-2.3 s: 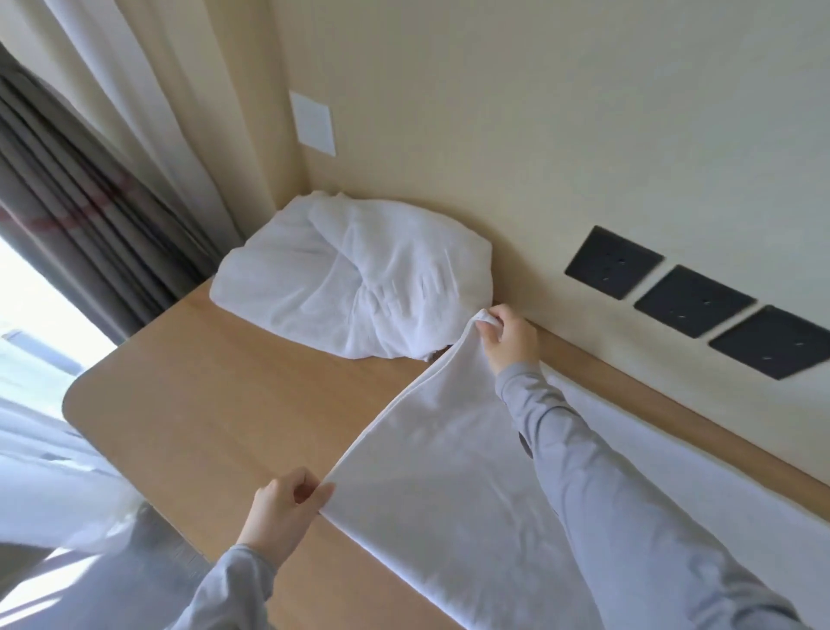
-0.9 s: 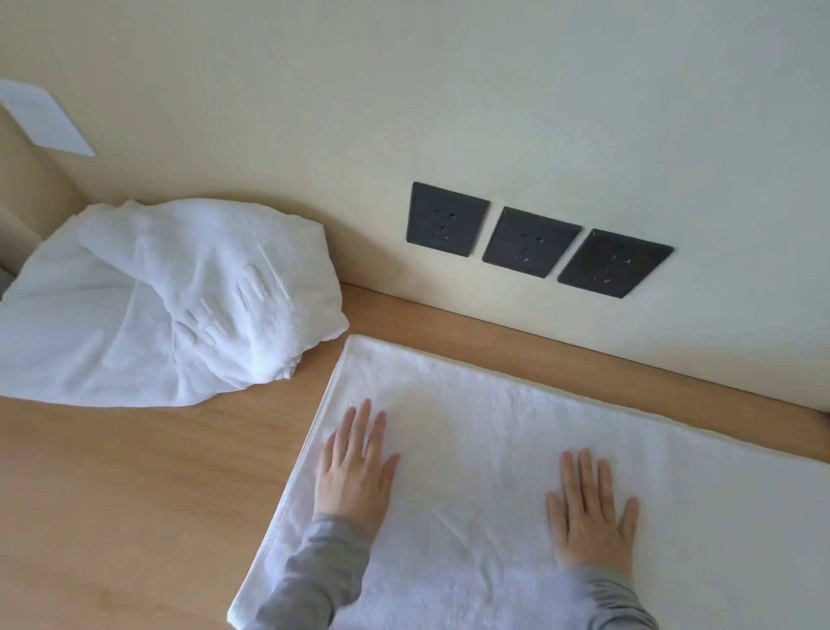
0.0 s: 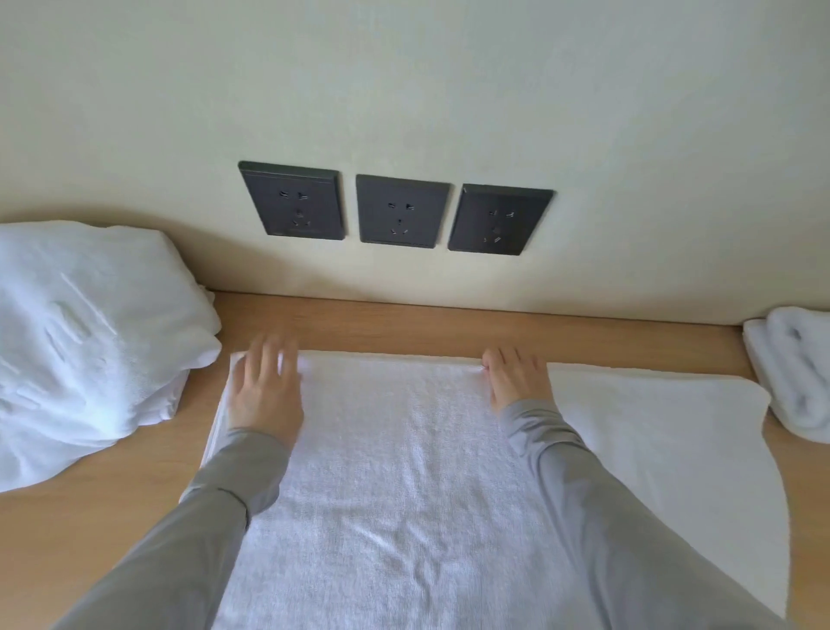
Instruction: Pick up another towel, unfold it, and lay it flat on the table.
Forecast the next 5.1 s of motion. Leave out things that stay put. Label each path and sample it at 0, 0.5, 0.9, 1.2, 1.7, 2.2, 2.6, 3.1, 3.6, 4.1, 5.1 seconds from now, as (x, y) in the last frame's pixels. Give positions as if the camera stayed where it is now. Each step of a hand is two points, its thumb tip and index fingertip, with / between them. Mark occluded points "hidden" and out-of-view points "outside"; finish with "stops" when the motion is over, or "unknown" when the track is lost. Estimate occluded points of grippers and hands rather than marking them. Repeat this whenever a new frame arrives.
left hand: (286, 383)/(281, 349) (386, 436)/(355, 385) (529, 504)/(492, 458) (434, 507)/(409, 456) (384, 552)/(356, 507) (271, 557)/(248, 514) (417, 460)/(414, 407) (320, 431)/(297, 390) (208, 563)/(185, 519) (427, 505)/(399, 469) (428, 497)/(391, 449)
right hand: (493, 371)/(488, 364) (493, 445)/(491, 401) (659, 519)/(661, 482) (642, 516)/(628, 505) (627, 528)/(628, 504) (480, 500)/(484, 463) (435, 482)/(441, 454) (435, 485)/(440, 450) (436, 495)/(441, 448) (456, 498)/(452, 469) (598, 399)/(584, 358)

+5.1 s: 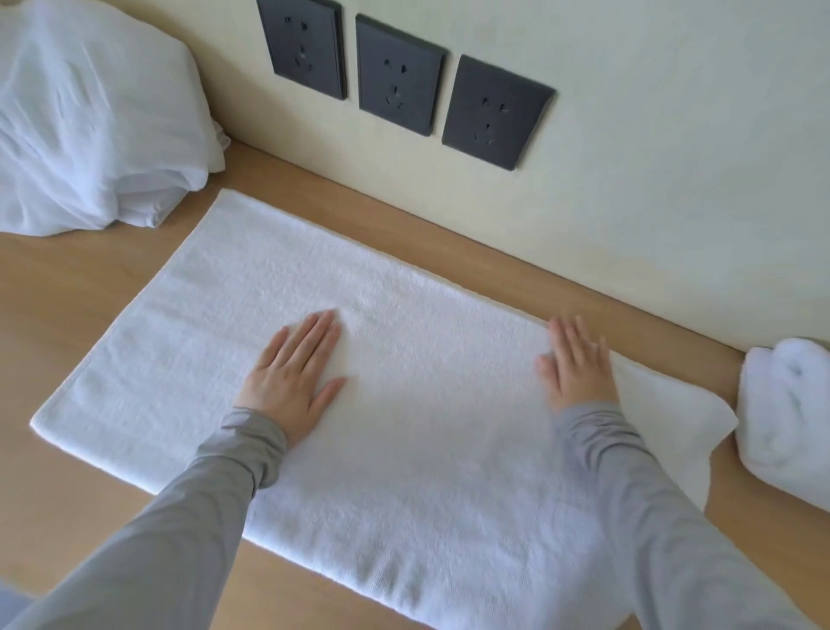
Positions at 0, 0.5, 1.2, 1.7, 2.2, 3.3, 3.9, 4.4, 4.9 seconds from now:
white towel with embossed lettering: (396, 409) (396, 409) (396, 409) (411, 422) (390, 408) (436, 446) (432, 438) stops
left hand: (342, 370)/(330, 323) (339, 372)/(330, 324) (535, 543)/(513, 469) outside/(607, 565) (509, 509)/(496, 512) (538, 542)/(505, 473) (531, 536)/(504, 472) stops
right hand: (546, 355)/(555, 319) (356, 532)/(364, 468) (666, 555)/(694, 544) (628, 484)/(625, 480) (604, 469)/(609, 461) outside (554, 575)/(549, 518) (532, 528)/(527, 472) (658, 391)/(675, 356)

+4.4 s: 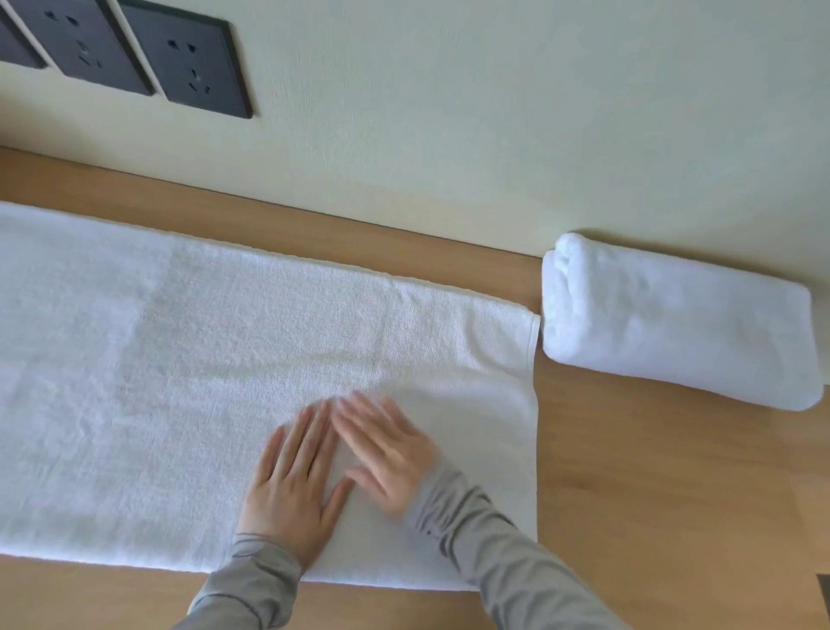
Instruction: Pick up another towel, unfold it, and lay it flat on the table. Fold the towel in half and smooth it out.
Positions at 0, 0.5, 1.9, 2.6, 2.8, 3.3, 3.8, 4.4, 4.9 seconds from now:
white towel with embossed lettering: (233, 403) (233, 403) (233, 403) (233, 403) (233, 403) (233, 403) (271, 423) (279, 411) (252, 414)
left hand: (348, 465)/(328, 418) (351, 463)/(331, 418) (348, 465)/(331, 417) (344, 464)/(330, 418) (347, 468)/(331, 417) (337, 490)/(275, 459) (484, 545)/(474, 556) (462, 514)/(389, 539) (435, 540)/(423, 534)
right hand: (352, 459)/(345, 410) (472, 309)/(484, 275) (454, 293)/(461, 267) (445, 435)/(449, 388) (475, 432)/(485, 387) (505, 337)/(495, 307) (496, 321)/(505, 283) (505, 309)/(496, 281) (487, 285)/(479, 268)

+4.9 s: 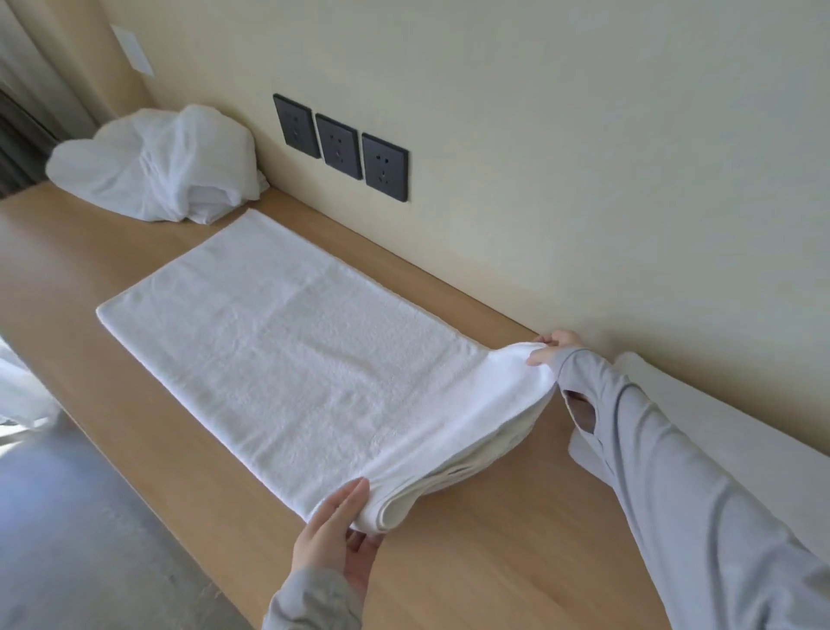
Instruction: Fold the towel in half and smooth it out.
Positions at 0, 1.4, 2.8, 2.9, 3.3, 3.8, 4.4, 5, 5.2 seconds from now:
white towel with embossed lettering: (318, 364) (242, 304) (245, 306) (247, 309) (248, 311) (266, 316) (258, 306) (260, 309) (268, 316)
left hand: (377, 492)/(373, 489) (115, 321)/(119, 333) (115, 312)/(103, 300) (120, 319)/(102, 313) (124, 301)/(123, 296) (178, 310)/(160, 305) (146, 274)/(140, 290) (133, 268)/(137, 307) (143, 281)/(139, 312)
right hand: (529, 363)/(529, 349) (262, 210)/(267, 213) (246, 220)/(264, 219) (251, 222)/(266, 223) (249, 230)/(242, 218) (209, 258)/(218, 261) (211, 264)/(211, 256) (212, 242)/(248, 238) (225, 255)/(246, 234)

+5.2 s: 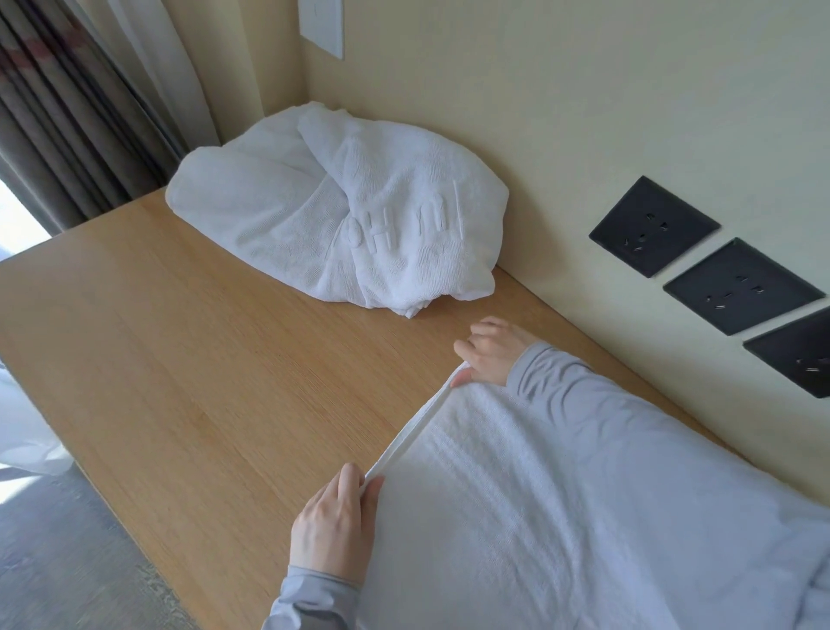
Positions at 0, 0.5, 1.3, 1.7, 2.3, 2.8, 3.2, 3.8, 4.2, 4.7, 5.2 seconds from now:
white towel with embossed lettering: (534, 513) (525, 506) (513, 520) (513, 520) (513, 520) (513, 520) (512, 546) (546, 566) outside outside outside
left hand: (384, 473)/(358, 509) (378, 474)/(331, 523) (424, 504)/(381, 459) (509, 588)/(449, 536) outside/(489, 592) outside/(542, 626) (421, 627)/outside (460, 602)/outside (622, 544)/(594, 535) outside outside
right hand: (448, 382)/(477, 349) (477, 355)/(503, 335) (527, 369)/(537, 332) (497, 582)/(468, 519) (621, 532)/(609, 466) (676, 505)/(669, 451) (604, 426)/(616, 411) (644, 470)/(663, 442) outside outside outside

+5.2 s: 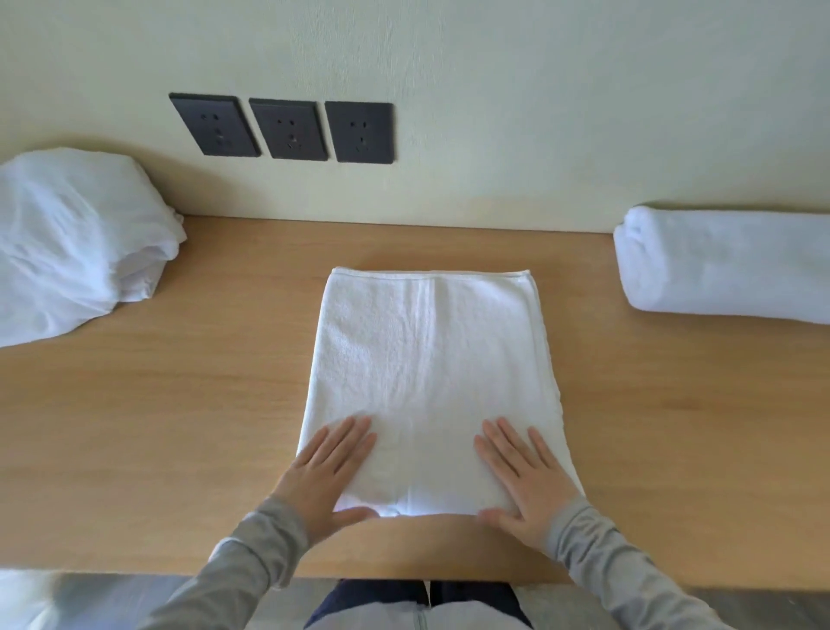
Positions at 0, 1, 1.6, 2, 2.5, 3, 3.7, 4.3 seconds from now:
white towel with embossed lettering: (434, 390) (434, 350) (429, 352) (431, 342) (428, 338) (429, 330) stops
left hand: (381, 508)/(366, 442) (339, 342)/(347, 331) (345, 303)/(340, 294) (343, 273)/(337, 284) (342, 265)/(334, 273) (429, 299)/(417, 290) (380, 288)/(368, 253) (378, 322)/(361, 310)
right hand: (475, 510)/(481, 438) (545, 373)/(520, 345) (519, 316)/(525, 315) (525, 286)/(545, 279) (514, 278)/(538, 282) (467, 271)/(464, 263) (490, 307)/(504, 276) (494, 342)/(507, 310)

